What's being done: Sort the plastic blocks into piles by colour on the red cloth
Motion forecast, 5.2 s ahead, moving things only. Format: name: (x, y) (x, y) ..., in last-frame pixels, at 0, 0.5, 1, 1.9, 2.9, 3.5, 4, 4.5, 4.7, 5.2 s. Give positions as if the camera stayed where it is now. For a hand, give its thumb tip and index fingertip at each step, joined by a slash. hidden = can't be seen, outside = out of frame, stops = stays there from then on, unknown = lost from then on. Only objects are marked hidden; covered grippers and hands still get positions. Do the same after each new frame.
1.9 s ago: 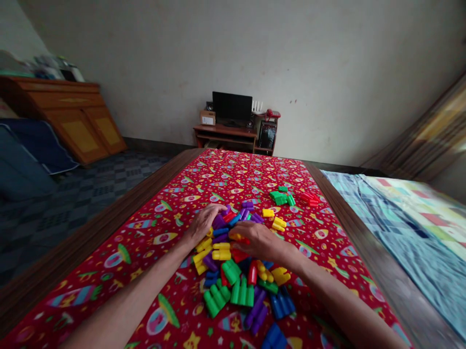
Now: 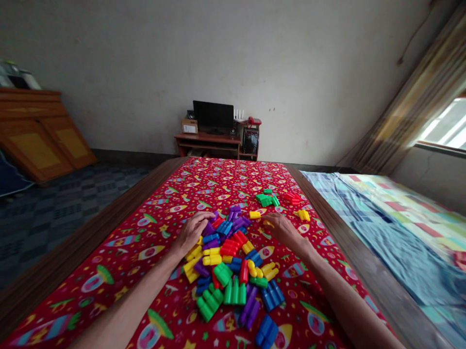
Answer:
yellow two-stud block: (266, 224) (300, 212) (300, 216) (300, 216) (300, 216) (300, 216) (300, 216) hidden hidden hidden
small yellow block: (255, 214) (255, 214) (255, 217) (309, 230) (309, 230) (309, 230) (309, 230) hidden hidden hidden
yellow two-stud block: (212, 256) (212, 256) (212, 256) (212, 256) (307, 223) (307, 228) stops
yellow plastic block: (248, 247) (248, 247) (248, 247) (248, 247) (248, 247) (248, 247) (247, 240) (304, 216) (308, 217) (308, 217)
right hand: (266, 224)/(260, 220) (296, 213)/(295, 206) (257, 220)/(253, 219) (262, 237)/(258, 240) (310, 218)/(310, 221) (247, 279)/(235, 270) (245, 245)/(249, 241) (301, 217)/(301, 211) (312, 220)/(312, 222) (275, 271)/(265, 255)

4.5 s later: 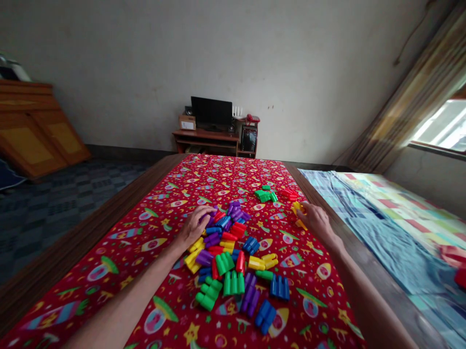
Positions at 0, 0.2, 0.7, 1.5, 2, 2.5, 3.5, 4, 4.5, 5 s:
yellow two-stud block: (269, 261) (269, 261) (269, 261) (297, 216) (305, 221) (305, 221) hidden hidden hidden hidden
yellow two-stud block: (256, 263) (256, 263) (256, 263) (256, 263) (256, 263) (265, 248) (307, 219) (307, 219) (307, 219) hidden
red plastic block: (238, 230) (238, 230) (238, 230) (238, 230) (238, 230) (238, 230) (238, 230) (238, 230) (241, 224) (291, 192)
right hand: (298, 212)/(298, 206) (309, 215)/(309, 217) (273, 261)/(264, 247) (301, 220)/(296, 214) (260, 244)/(253, 240) (254, 237)/(250, 234) (310, 210)/(308, 208) (271, 216)/(264, 214) (244, 231)/(232, 224) (284, 190)/(286, 184)

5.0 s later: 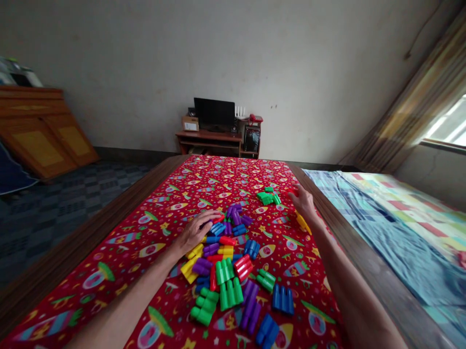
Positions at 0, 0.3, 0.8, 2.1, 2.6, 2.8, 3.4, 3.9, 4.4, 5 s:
small red block: (218, 219) (218, 219) (218, 219) (223, 215) (291, 193) (290, 193) (289, 193) hidden hidden hidden
red plastic block: (228, 240) (228, 240) (228, 240) (228, 240) (228, 240) (228, 240) (228, 240) (230, 234) (306, 194) (301, 202)
right hand: (289, 192)/(290, 186) (292, 188)/(292, 184) (298, 180)/(297, 182) (224, 211)/(220, 212) (296, 192)/(292, 191) (296, 195)/(291, 194) (239, 228)/(234, 231) (234, 235)/(228, 236) (309, 196)/(307, 197) (263, 220)/(263, 225)

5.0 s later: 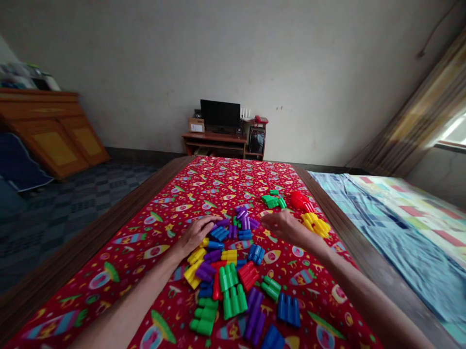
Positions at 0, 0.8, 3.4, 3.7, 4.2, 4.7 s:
red three-stud block: (248, 275) (251, 290) (305, 200) (305, 200) hidden hidden
red plastic block: (217, 286) (217, 286) (217, 286) (217, 286) (214, 297) (205, 302)
green three-stud block: (229, 277) (229, 277) (229, 277) (229, 277) (233, 303) (233, 300)
right hand: (268, 224)/(268, 229) (256, 284)/(249, 283) unknown

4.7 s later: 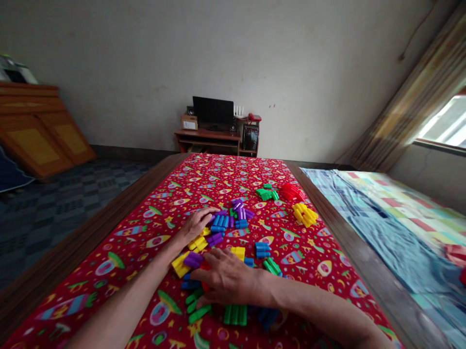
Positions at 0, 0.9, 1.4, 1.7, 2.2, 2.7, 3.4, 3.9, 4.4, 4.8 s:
red plastic block: (206, 281) (300, 175) (300, 182) (299, 192) (299, 192) (299, 192) hidden hidden hidden hidden
small purple block: (237, 204) (237, 204) (237, 204) (237, 204) (237, 204) (237, 204) (237, 204) (237, 207) (267, 211) (270, 213)
purple plastic block: hidden (241, 214) (241, 214) (241, 214) (241, 214) (241, 214) (241, 214) (241, 214) (241, 214) (235, 235)
left hand: (213, 215)/(220, 213) (213, 215)/(218, 213) (212, 215)/(219, 213) (212, 215)/(219, 213) (213, 215)/(219, 213) (212, 215)/(218, 213) (220, 224)/(228, 220) (222, 219)/(229, 212) (223, 223)/(228, 212) (236, 221)/(232, 200)
right hand: (196, 306)/(196, 277) (298, 179)/(295, 175) (299, 184)/(296, 184) unknown

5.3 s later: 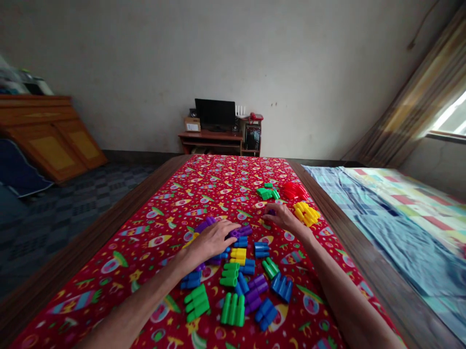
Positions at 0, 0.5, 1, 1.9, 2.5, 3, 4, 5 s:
purple two-stud block: (245, 230) (244, 232) (276, 212) (277, 214) (277, 214) (277, 214) hidden hidden
purple plastic block: (225, 223) (227, 225) (232, 227) (234, 229) (254, 225) (270, 222) stops
small purple block: hidden hidden hidden (213, 222) (216, 221) (217, 224) (232, 219) (281, 223)
left hand: (234, 239)/(241, 229) (228, 225)/(233, 221) (228, 227)/(235, 221) (220, 223)/(218, 224) (221, 227)/(226, 217) (220, 231)/(225, 216) (237, 221)/(235, 206) (203, 238)/(209, 224)
right hand: (264, 216)/(265, 217) (248, 231)/(242, 231) (275, 208)/(281, 212) (242, 229)/(239, 228) (259, 215)/(257, 217) (237, 228)/(233, 228) (249, 217)/(243, 215) (278, 209)/(278, 216)

